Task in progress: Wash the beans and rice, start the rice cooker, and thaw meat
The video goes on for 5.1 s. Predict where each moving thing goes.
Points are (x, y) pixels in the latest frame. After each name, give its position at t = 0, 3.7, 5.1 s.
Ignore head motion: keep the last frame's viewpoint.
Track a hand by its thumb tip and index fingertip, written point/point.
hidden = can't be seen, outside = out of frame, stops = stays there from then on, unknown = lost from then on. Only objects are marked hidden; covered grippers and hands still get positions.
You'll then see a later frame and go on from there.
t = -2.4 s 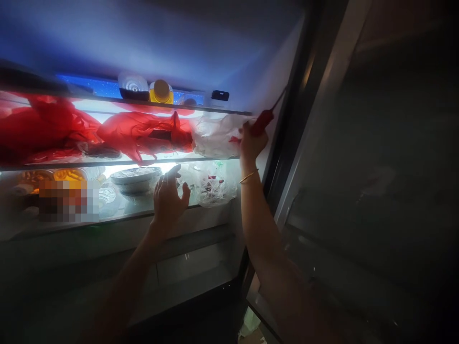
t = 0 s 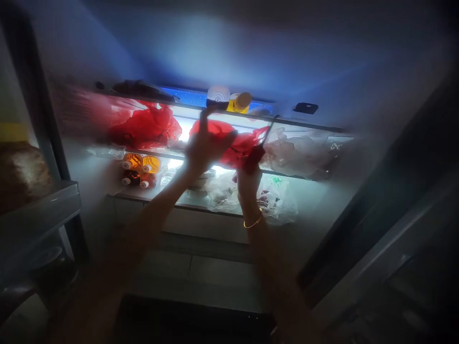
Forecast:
red plastic bag of vegetable stems: (228, 145) (238, 152) (224, 154)
left hand: (232, 137)/(220, 108) (236, 133)/(236, 111) (214, 139)/(205, 105)
right hand: (229, 163)/(234, 170) (211, 195)/(213, 189) (233, 165)/(236, 172)

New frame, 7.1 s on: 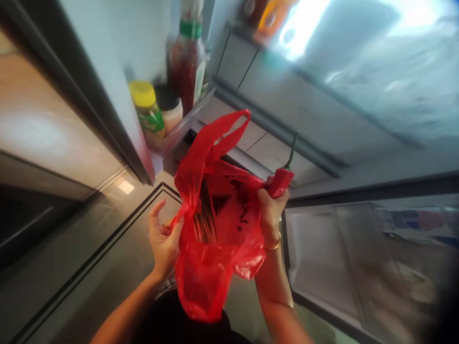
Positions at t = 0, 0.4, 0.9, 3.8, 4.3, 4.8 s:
red chili pepper: hidden (233, 225) (223, 293) outside outside outside
red plastic bag of vegetable stems: (217, 225) (158, 273) outside hidden outside outside
left hand: (186, 216)/(165, 200) (88, 282)/(65, 264) outside unknown

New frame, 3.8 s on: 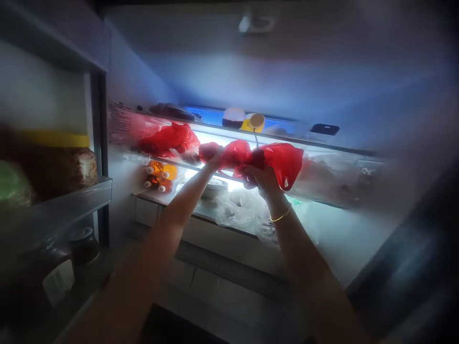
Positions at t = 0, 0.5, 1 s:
red chili pepper: (257, 162) (250, 177) (242, 194)
red plastic bag of vegetable stems: (251, 160) (243, 157) (235, 155)

